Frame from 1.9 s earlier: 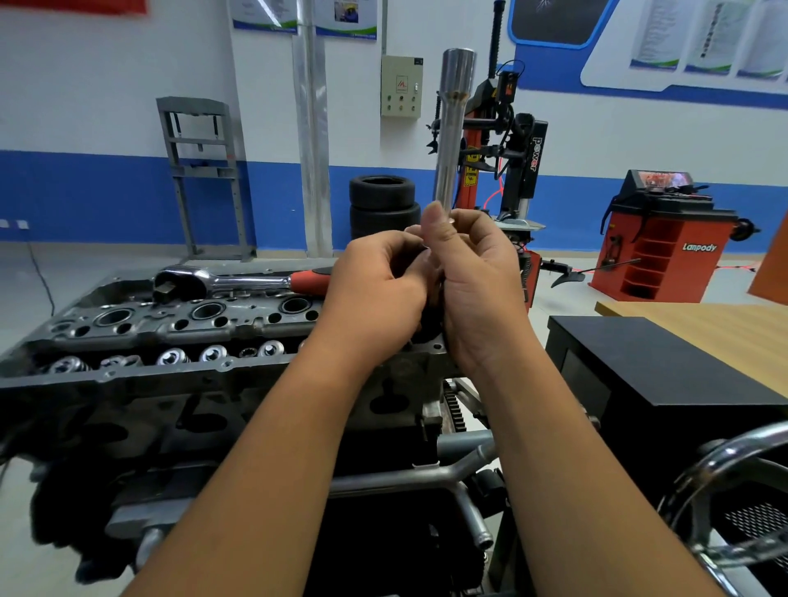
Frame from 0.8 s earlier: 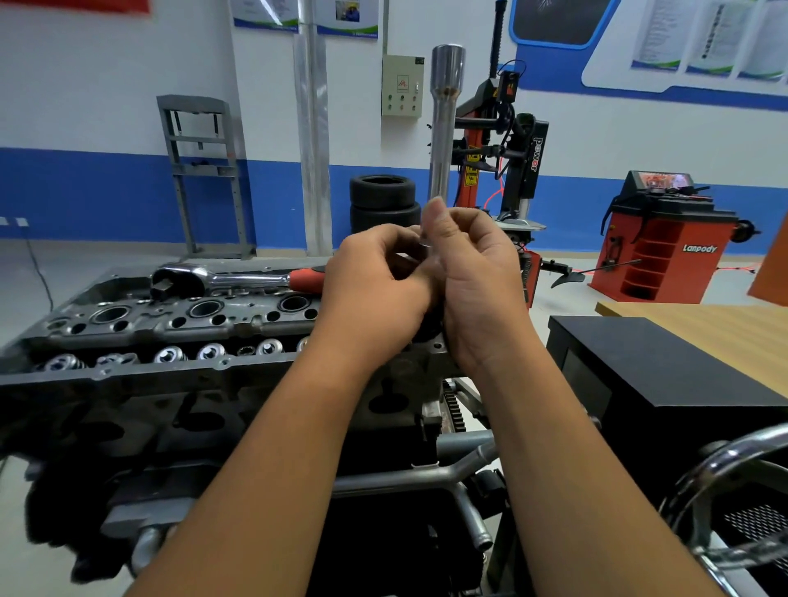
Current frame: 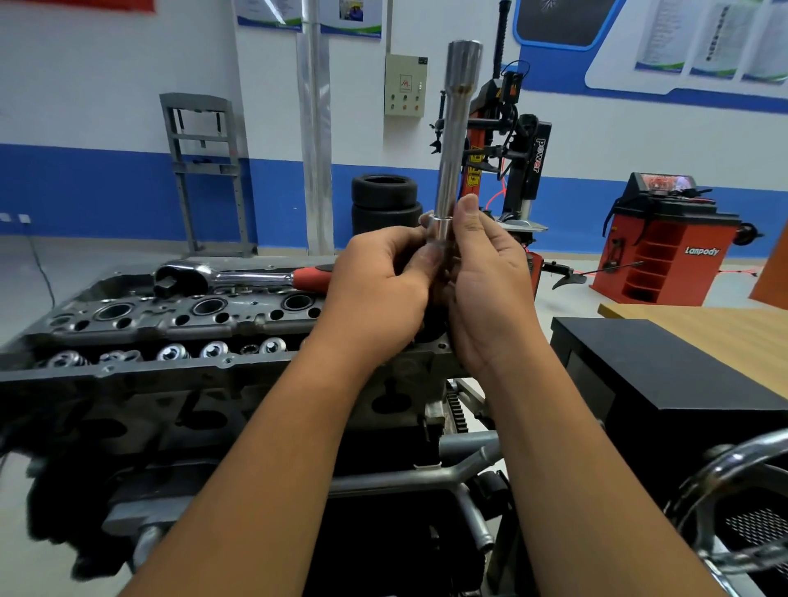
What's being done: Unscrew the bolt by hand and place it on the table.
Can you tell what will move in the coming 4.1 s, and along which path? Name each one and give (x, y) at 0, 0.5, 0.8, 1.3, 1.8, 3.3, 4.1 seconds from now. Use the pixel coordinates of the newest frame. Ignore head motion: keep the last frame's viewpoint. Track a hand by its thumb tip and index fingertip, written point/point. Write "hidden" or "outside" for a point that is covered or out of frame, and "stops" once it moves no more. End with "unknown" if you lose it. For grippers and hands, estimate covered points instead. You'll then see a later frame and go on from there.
left hand: (436, 244)/(452, 250) (447, 247)/(442, 249) (439, 246)/(454, 244) (439, 249)/(457, 253) (443, 251)/(441, 251) (447, 267)/(460, 239) (447, 276)/(458, 266)
right hand: (454, 196)/(427, 229) (449, 199)/(427, 226) (438, 202)/(416, 228) (446, 198)/(417, 228) (434, 202)/(428, 229) (443, 201)/(421, 224) (449, 200)/(419, 230)

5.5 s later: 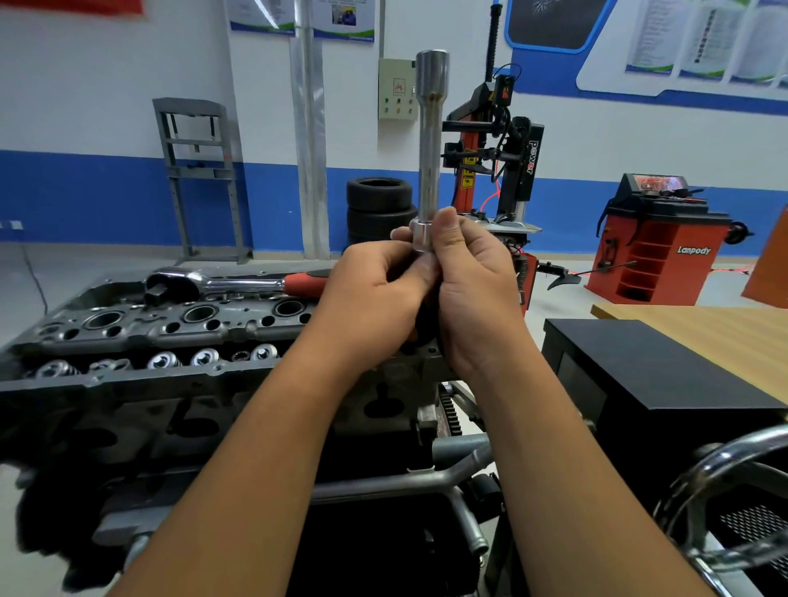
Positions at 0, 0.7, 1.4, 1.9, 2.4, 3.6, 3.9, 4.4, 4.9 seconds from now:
left hand: (430, 254)/(439, 279) (443, 281)/(436, 267) (444, 290)/(443, 269) (439, 289)/(443, 269) (432, 283)/(439, 265) (439, 284)/(450, 258) (441, 280)/(435, 266) (439, 277)/(441, 259) (434, 280)/(446, 256)
right hand: (439, 207)/(406, 236) (432, 207)/(417, 236) (441, 202)/(408, 238) (435, 203)/(412, 232) (434, 206)/(411, 235) (433, 203)/(405, 233) (412, 219)/(413, 239) (421, 213)/(415, 236) (435, 209)/(413, 235)

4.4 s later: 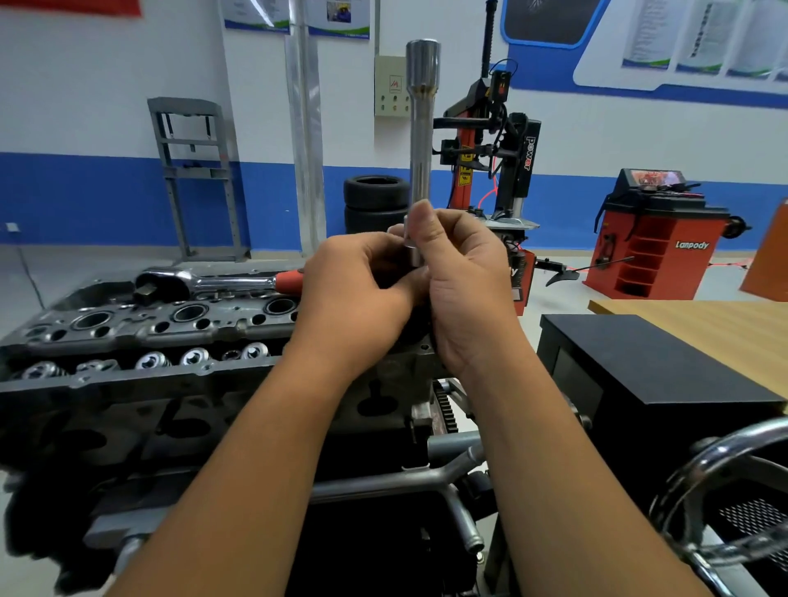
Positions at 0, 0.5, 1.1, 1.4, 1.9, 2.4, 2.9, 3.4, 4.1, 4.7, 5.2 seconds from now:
left hand: (431, 273)/(433, 254) (426, 276)/(438, 251) (438, 281)/(417, 259) (430, 283)/(440, 257) (437, 282)/(428, 256) (433, 274)/(421, 257) (429, 274)/(434, 260) (430, 279)/(437, 256) (433, 278)/(438, 253) (438, 281)/(423, 260) (434, 277)/(420, 252)
right hand: (412, 207)/(407, 232) (426, 203)/(404, 230) (418, 203)/(405, 228) (431, 197)/(399, 229) (421, 203)/(400, 231) (420, 204)/(398, 235) (417, 202)/(400, 232) (424, 204)/(396, 230) (426, 201)/(402, 230) (414, 199)/(405, 229) (410, 203)/(402, 231)

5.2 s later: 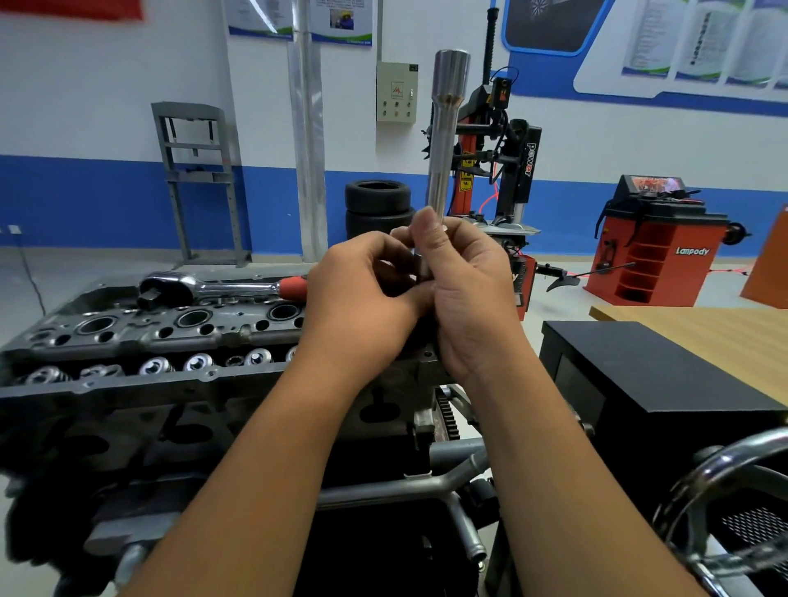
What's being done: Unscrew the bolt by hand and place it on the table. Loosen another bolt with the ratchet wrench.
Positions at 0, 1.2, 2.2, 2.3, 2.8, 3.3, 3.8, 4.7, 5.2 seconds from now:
chrome socket extension with bit: (437, 197) (404, 174) (515, 196) (515, 207) (537, 201) (544, 245) outside outside (158, 325)
long dark bolt: hidden hidden hidden hidden (417, 289) (529, 350) hidden hidden hidden
left hand: (438, 284)/(424, 259) (409, 284)/(419, 244) (422, 326)/(420, 303) (418, 330)/(414, 301) (434, 281)/(439, 264) (481, 255)/(482, 256) outside outside (193, 198)/(180, 278)
right hand: (415, 211)/(406, 238) (406, 176)/(385, 225) (523, 177)/(497, 206) (526, 187)/(499, 213) (550, 185)/(520, 209) (532, 192)/(518, 232) outside outside (304, 213)/(317, 212)

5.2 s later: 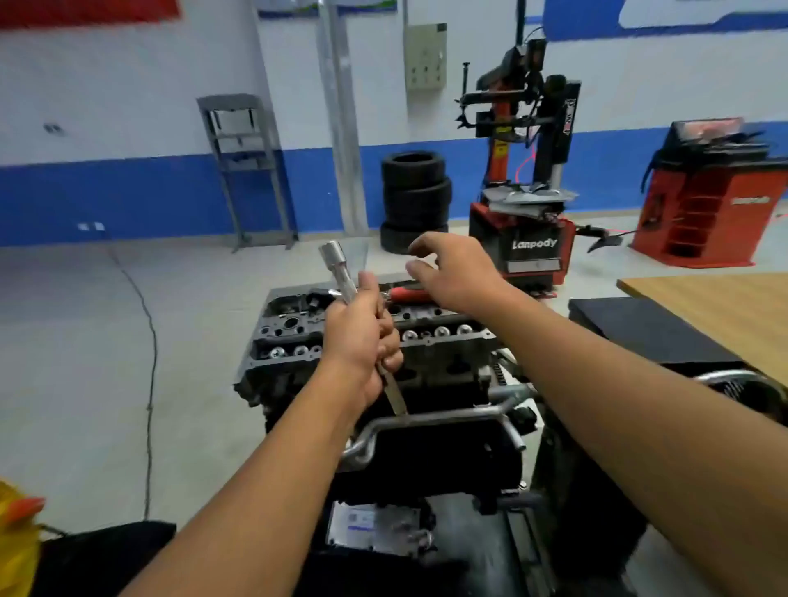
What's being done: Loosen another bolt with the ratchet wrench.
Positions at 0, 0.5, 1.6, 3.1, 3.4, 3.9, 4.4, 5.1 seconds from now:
chrome socket extension with bit: (366, 330) (232, 270) (403, 269) (409, 268) (414, 274) (426, 267) (425, 270) (415, 273)
red-handled ratchet wrench: (384, 295) (408, 262) (509, 262) (490, 228) (493, 190) (524, 174) (483, 198) (493, 157)
left hand: (368, 269)/(376, 310) (221, 221)/(246, 258) (415, 235)/(412, 263) (438, 238)/(420, 257) (438, 225)/(429, 263) (446, 237)/(434, 251) (437, 225)/(446, 237) (441, 217)/(427, 255)
right hand: (409, 260)/(411, 254) (378, 268)/(391, 269) (469, 231)/(481, 206) (423, 202)/(411, 189) (443, 189)/(413, 181) (441, 196)/(429, 182) (445, 192)/(430, 181) (433, 191)/(429, 190)

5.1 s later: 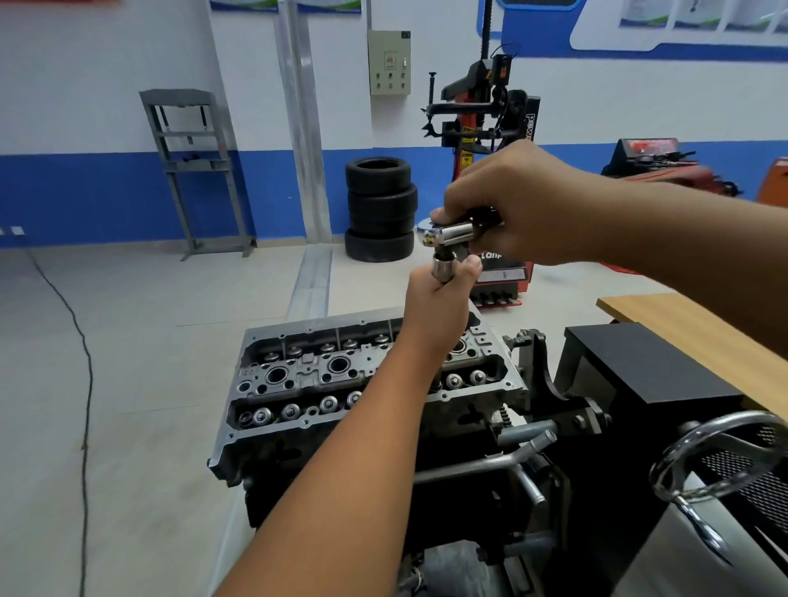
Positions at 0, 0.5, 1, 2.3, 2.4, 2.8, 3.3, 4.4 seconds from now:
red-handled ratchet wrench: (566, 209) (562, 298) (556, 258) (514, 216) (505, 212) (391, 209) (506, 237) (563, 213)
left hand: (468, 259)/(453, 303) (479, 292)/(485, 307) (485, 262)/(478, 287) (471, 261)/(473, 280) (469, 264)/(464, 284) (445, 267)/(434, 308) (452, 262)/(450, 296) (438, 319)/(449, 323)
right hand: (470, 236)/(468, 235) (476, 308)/(462, 231) (511, 269)/(565, 271) (484, 207)/(509, 207) (469, 195)/(496, 201) (357, 184)/(382, 203) (461, 263)/(483, 252) (490, 223)/(443, 199)

